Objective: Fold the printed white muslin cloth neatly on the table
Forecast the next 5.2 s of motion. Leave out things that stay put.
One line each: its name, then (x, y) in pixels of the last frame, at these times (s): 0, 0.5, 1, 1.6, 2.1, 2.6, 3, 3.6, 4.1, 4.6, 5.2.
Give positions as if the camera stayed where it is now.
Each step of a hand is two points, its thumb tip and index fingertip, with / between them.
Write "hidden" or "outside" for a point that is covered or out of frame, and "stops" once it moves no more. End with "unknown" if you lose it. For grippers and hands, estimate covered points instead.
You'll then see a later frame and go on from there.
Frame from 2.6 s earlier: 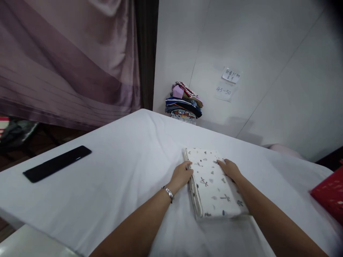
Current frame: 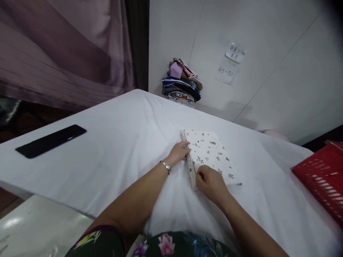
left hand: (192, 150)/(190, 144) (191, 150)/(190, 144) (191, 151)/(190, 144) (190, 150)/(190, 144) (190, 150)/(190, 144) (190, 151)/(190, 143) (189, 151)/(184, 140) (187, 151)/(185, 148) (187, 151)/(186, 151) stops
right hand: (200, 174)/(200, 179) (196, 176)/(198, 181) (196, 177)/(196, 181) (195, 161)/(196, 166) (195, 160)/(194, 165) (192, 164)/(192, 166) (191, 165)/(192, 167) (192, 136)/(186, 135) (187, 132)/(182, 130) stops

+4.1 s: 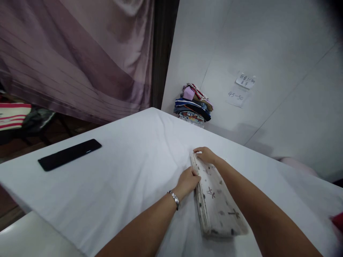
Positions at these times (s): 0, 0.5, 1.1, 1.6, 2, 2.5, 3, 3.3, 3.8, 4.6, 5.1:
printed white muslin cloth: (218, 196) (218, 195) (218, 195) (217, 196) (218, 194) (217, 195) (221, 194) (228, 197) (233, 197) (234, 198) (236, 198)
left hand: (198, 178)/(196, 177) (198, 179)/(196, 177) (198, 179)/(196, 177) (197, 179)/(196, 177) (198, 179)/(196, 178) (199, 178)/(197, 177) (197, 177)/(194, 167) (209, 188)/(199, 172) (218, 188)/(205, 176) (208, 180)/(199, 171) (204, 173)/(206, 174)
right hand: (198, 155)/(193, 152) (198, 155)/(194, 153) (197, 156)/(193, 153) (196, 155)/(192, 154) (197, 157)/(192, 153) (200, 163)/(196, 155) (236, 184)/(239, 178) (240, 182)/(243, 172) (226, 179)/(222, 177) (211, 176)/(210, 180) (212, 175)/(211, 179)

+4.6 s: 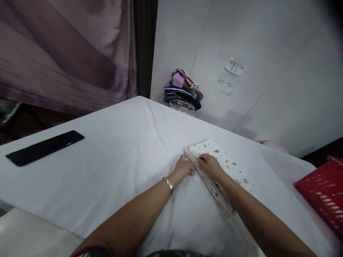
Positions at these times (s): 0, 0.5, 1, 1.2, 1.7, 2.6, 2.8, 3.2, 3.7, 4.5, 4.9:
printed white muslin cloth: (219, 176) (220, 176) (221, 173) (219, 174) (218, 173) (219, 173) (219, 173) (219, 173) (219, 172) (219, 168) (217, 171)
left hand: (196, 163)/(188, 156) (192, 157)/(195, 158) (192, 158)/(195, 160) (192, 158)/(194, 162) (191, 158)/(192, 161) (188, 156)/(191, 158) (188, 156)/(191, 157) (188, 155)/(190, 158) (186, 148)/(187, 147) (189, 151)/(190, 153) (188, 151)/(188, 144)
right hand: (199, 159)/(199, 163) (200, 159)/(199, 162) (201, 158)/(198, 161) (201, 158)/(198, 161) (199, 159)/(197, 162) (197, 160)/(196, 163) (197, 161)/(196, 164) (197, 160)/(196, 163) (195, 163)/(192, 159) (218, 209)/(210, 191) (250, 214)/(247, 206)

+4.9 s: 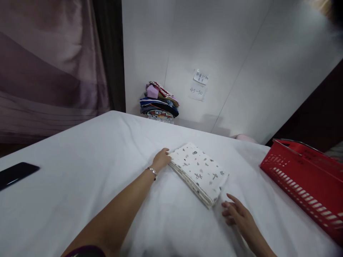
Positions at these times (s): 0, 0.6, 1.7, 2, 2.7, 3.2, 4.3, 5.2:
printed white muslin cloth: (198, 171) (203, 174) (200, 176) (200, 177) (200, 177) (200, 177) (200, 177) (196, 179)
left hand: (169, 159)/(169, 152) (174, 179)/(173, 169) (194, 169)/(187, 158) (191, 163)/(185, 153) (190, 163)/(185, 154) (190, 163)/(185, 154) (183, 158)/(174, 157) (180, 159)/(175, 159)
right hand: (228, 202)/(226, 196) (231, 189)/(233, 179) (210, 180)/(210, 170) (211, 166)/(213, 160) (210, 167)/(212, 161) (210, 168)/(213, 161) (210, 168)/(213, 162) (180, 156)/(180, 150)

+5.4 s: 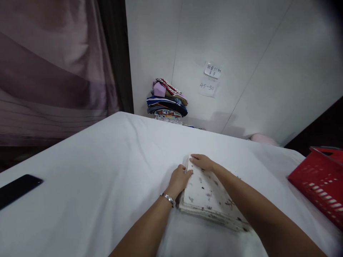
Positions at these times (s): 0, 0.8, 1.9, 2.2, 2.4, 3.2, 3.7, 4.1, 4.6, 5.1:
printed white muslin cloth: (210, 195) (215, 193) (216, 112) (186, 161) (188, 167) (186, 172) (186, 171) (184, 171) (184, 171) (186, 170)
left hand: (192, 171)/(186, 170) (194, 171)/(186, 169) (195, 111)/(195, 106) (175, 183)/(179, 184) (173, 193)/(180, 193) (167, 163)/(167, 162) (170, 151)/(167, 154) (168, 153)/(166, 153) (167, 148)/(164, 149) (186, 166)/(181, 155)
right hand: (191, 160)/(190, 156) (197, 162)/(192, 156) (231, 117)/(232, 103) (211, 181)/(204, 177) (213, 193)/(207, 185) (188, 206)/(184, 185) (189, 206)/(184, 186) stops

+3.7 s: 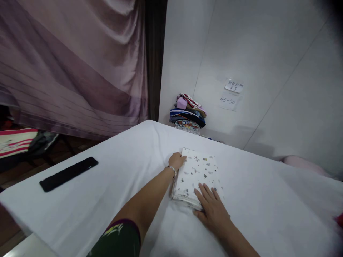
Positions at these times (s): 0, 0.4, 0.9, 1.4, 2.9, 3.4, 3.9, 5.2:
printed white muslin cloth: (198, 178) (196, 177) (196, 177) (199, 176) (197, 177) (200, 179) (214, 190) (226, 199)
left hand: (185, 157)/(182, 159) (183, 158)/(181, 158) (183, 153)/(180, 154) (199, 173)/(194, 162) (188, 162)/(183, 155) (186, 171)/(179, 170) (196, 179)/(193, 188) (210, 182)/(211, 188)
right hand: (197, 211)/(194, 190) (197, 210)/(194, 190) (198, 210)/(194, 190) (197, 210)/(193, 191) (204, 176)/(207, 168) (216, 178)/(223, 173) (231, 186)/(233, 180) (239, 190)/(239, 188)

